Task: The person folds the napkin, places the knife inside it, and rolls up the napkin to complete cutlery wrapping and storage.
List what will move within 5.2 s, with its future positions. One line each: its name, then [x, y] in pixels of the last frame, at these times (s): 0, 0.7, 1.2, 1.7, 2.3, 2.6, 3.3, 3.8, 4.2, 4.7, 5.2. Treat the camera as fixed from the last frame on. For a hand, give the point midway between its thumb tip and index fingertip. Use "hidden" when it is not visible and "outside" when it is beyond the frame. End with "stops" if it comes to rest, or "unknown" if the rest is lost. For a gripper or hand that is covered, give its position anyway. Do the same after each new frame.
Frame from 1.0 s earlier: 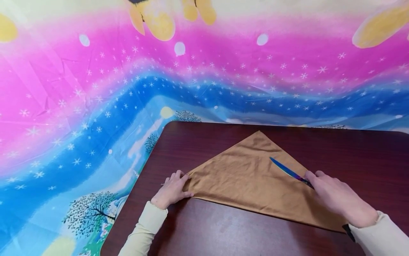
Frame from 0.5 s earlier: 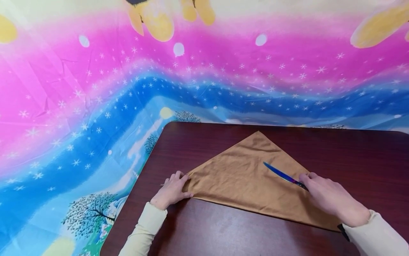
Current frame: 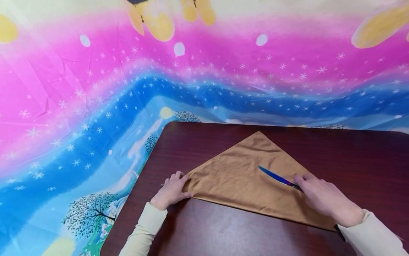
iridescent table knife: [293, 186] [288, 186] [282, 187] [276, 189] [271, 191] [269, 192] [266, 196] [264, 200] [263, 202] stops
right hand: [302, 191] [297, 191] [292, 191] [286, 191] [282, 193] [281, 194] [277, 197] [272, 201] [272, 204] stops

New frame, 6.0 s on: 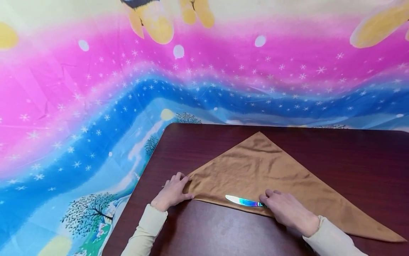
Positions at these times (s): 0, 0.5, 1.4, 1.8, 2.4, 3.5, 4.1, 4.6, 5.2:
right hand: [271, 206] [269, 206] [265, 205] [266, 205] [277, 207] [315, 208] [316, 206] [317, 202] [315, 191]

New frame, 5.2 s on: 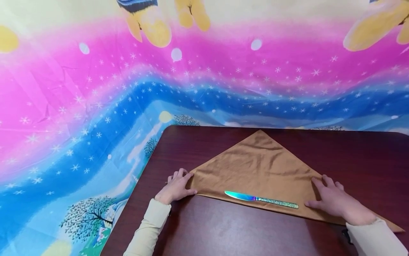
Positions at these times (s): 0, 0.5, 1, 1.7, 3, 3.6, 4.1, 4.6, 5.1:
left hand: [198, 183] [197, 183] [195, 183] [175, 185] [174, 186] [174, 185] [175, 182] [176, 176] [183, 174]
right hand: [312, 192] [306, 184] stops

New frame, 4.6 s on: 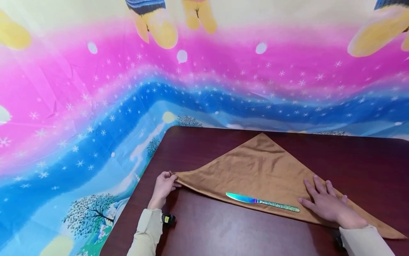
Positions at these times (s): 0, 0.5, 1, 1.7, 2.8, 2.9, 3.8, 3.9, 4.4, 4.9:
left hand: [178, 176] [185, 174] [188, 169] [191, 166] [202, 158] [202, 158] [214, 156] [216, 157] [224, 159] [234, 162]

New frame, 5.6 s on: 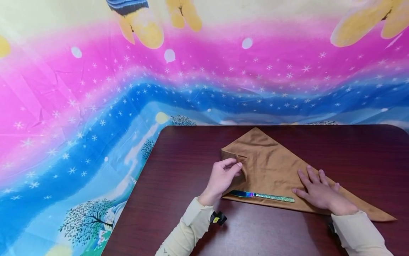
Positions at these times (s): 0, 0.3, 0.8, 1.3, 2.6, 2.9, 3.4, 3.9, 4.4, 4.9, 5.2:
left hand: [244, 164] [249, 166] [259, 172] [266, 178] [274, 188] [276, 190] [276, 191] [254, 192] [238, 199] stops

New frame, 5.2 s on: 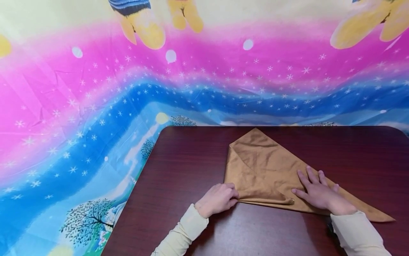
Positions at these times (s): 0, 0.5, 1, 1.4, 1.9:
left hand: [238, 202] [235, 188] stops

